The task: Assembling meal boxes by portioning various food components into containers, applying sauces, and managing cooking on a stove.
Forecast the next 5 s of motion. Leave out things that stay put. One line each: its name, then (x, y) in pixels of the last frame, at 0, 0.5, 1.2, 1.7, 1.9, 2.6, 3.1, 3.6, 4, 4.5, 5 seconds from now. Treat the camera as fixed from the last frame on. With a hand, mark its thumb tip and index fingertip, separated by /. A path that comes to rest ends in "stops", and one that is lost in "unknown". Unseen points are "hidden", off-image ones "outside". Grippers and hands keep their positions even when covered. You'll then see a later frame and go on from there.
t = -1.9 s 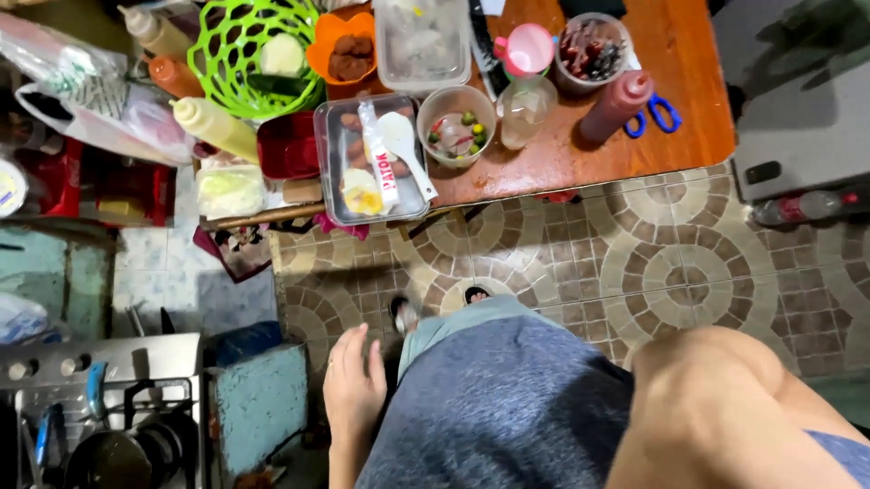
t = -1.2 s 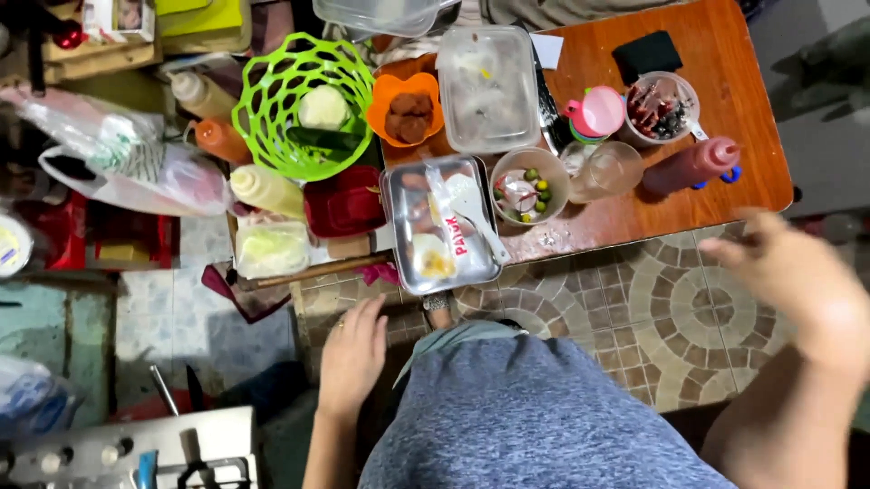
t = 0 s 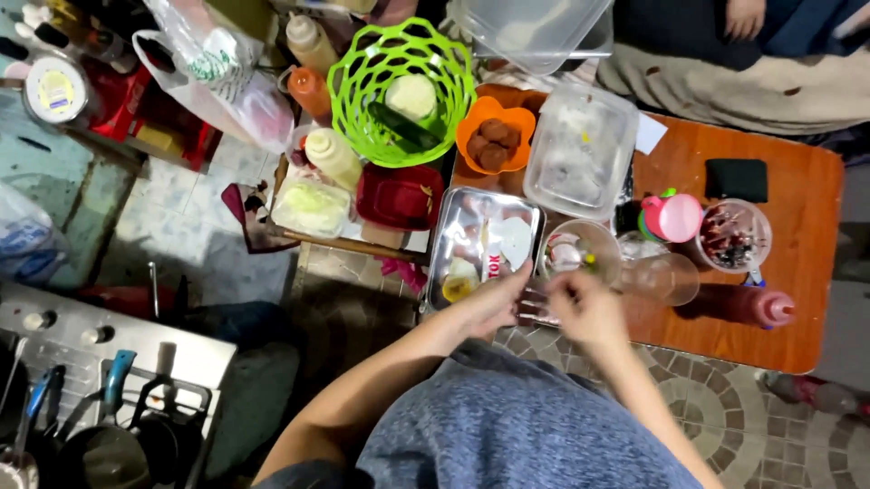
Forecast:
red sauce squeeze bottle: (745, 306) (745, 306) (745, 306) (745, 306) (745, 306) (746, 302) outside (599, 178) (273, 98) (249, 77) (263, 86)
small clear plastic sauce bag: (536, 299) (533, 282) (521, 268) (501, 262) (447, 224) (396, 207) (338, 265) (279, 267) (215, 257) (191, 279) (184, 263)
left hand: (532, 259)/(538, 276) (512, 230)/(511, 219) (466, 201)/(468, 198) (442, 192)/(450, 191) (436, 185)/(434, 184) (384, 178)/(380, 163) (301, 204)/(295, 204) (247, 238)/(247, 232) (174, 230)/(179, 224) (169, 259)/(174, 257) (158, 246)/(164, 246)
right hand: (552, 291)/(548, 285) (556, 318)/(557, 320) (578, 321)/(581, 317) (562, 327)/(568, 324) (578, 347)/(567, 331) (724, 294)/(769, 302) outside/(852, 277) (610, 191)/(663, 157) (277, 124)/(296, 68) (241, 97)/(250, 62) (259, 113)/(286, 92)

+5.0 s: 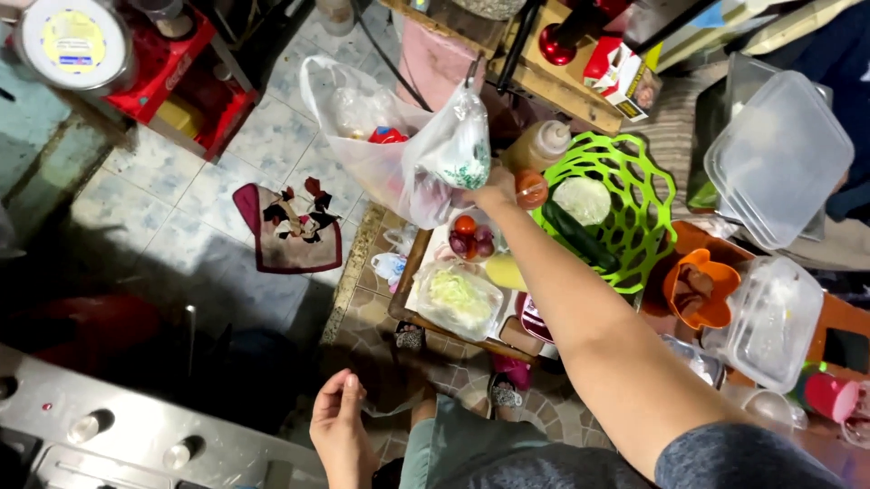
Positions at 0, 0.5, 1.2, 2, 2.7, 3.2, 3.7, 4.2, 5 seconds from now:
large brown sauce squeeze bottle: (537, 147) (537, 147) (550, 139) outside outside outside outside outside outside
small clear plastic sauce bag: (385, 406) (400, 387) (399, 392) (536, 398) outside outside outside outside outside
left hand: (349, 379)/(346, 372) (366, 356)/(363, 351) (362, 365)/(358, 358) (510, 367)/(509, 357) outside/(715, 486) outside outside outside outside
right hand: (452, 200)/(478, 176) (584, 159)/(589, 156) (568, 131)/(609, 116) outside outside outside outside outside outside

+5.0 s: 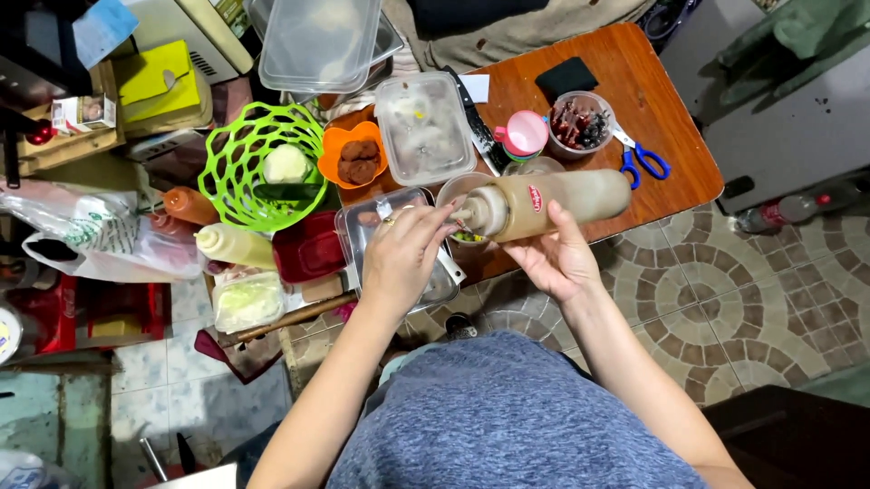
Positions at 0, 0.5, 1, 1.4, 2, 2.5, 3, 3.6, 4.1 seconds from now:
large brown sauce squeeze bottle: (551, 204) (526, 212) (523, 205) (535, 161) (502, 118) (480, 113) (504, 113) (542, 114) (576, 109)
small clear plastic sauce bag: (451, 224) (449, 245) (463, 276) (465, 266) (467, 243) (463, 233) (478, 239) (499, 243) (517, 238)
left hand: (452, 228)/(453, 211) (447, 249)/(448, 204) (473, 282)/(453, 211) (472, 273)/(456, 213) (483, 242)/(445, 163) (475, 216)/(451, 148) (493, 217)/(476, 153) (515, 218)/(501, 152) (538, 224)/(505, 157)
right hand: (554, 200)/(521, 200) (526, 216)/(500, 220) (516, 219)/(502, 213) (507, 192)/(503, 181) (496, 156)/(501, 100) (482, 121)/(494, 58) (507, 118)/(516, 67) (538, 119)/(546, 77) (578, 119)/(575, 81)

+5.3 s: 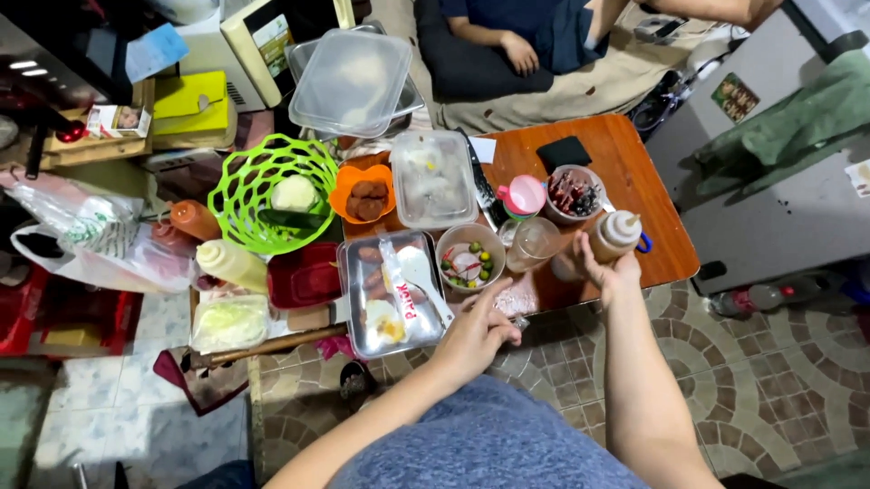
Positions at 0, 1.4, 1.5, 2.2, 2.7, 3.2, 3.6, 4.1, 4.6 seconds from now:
small clear plastic sauce bag: (514, 323) (335, 333) (318, 343) (282, 329) (235, 302) (290, 362) (287, 352) (313, 370) (302, 352)
left hand: (519, 332)/(512, 280) (346, 314)/(337, 281) (334, 322)/(329, 291) (298, 336)/(306, 343) (240, 317)/(252, 324) (279, 346)/(290, 357) (277, 325)/(286, 341) (312, 344)/(317, 341) (259, 410)/(280, 402)
right hand: (618, 234)/(593, 233) (320, 239)/(316, 250) (302, 242)/(300, 253) (265, 260)/(259, 274) (293, 341)/(309, 269) (304, 368)/(288, 378) (300, 358)/(299, 362) (326, 337)/(316, 334) (344, 331)/(338, 336)

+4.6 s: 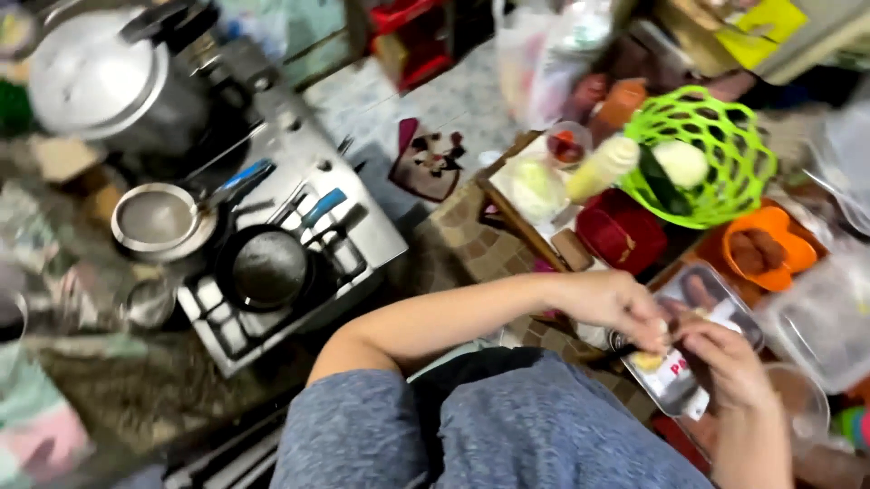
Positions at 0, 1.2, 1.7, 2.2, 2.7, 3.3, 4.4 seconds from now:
small clear plastic sauce bag: (676, 329) (642, 335) (633, 297) (635, 333) (686, 368) (642, 344) (672, 343)
left hand: (656, 347)/(654, 351) (630, 332)/(644, 330) (642, 300)/(645, 271) (609, 311)/(621, 307) (687, 347)/(687, 350) (626, 354)/(628, 353) (680, 352)/(686, 324)
right hand: (685, 340)/(675, 336) (643, 340)/(635, 336) (646, 309)/(643, 281) (653, 325)/(646, 336) (704, 297)/(688, 317) (648, 348)/(643, 341) (696, 349)/(690, 346)

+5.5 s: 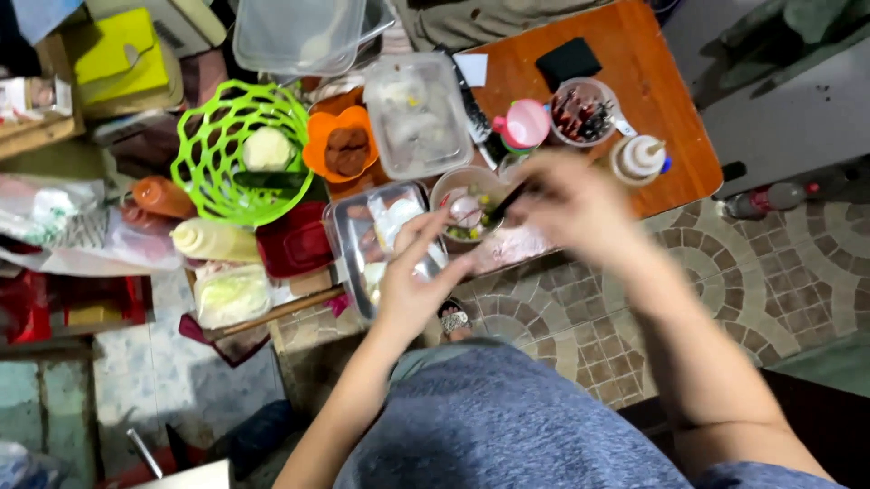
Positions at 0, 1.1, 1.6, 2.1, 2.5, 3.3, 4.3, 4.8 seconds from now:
left hand: (466, 263)/(449, 217) (332, 355)/(319, 340) (250, 463)/(249, 462) outside outside outside outside outside

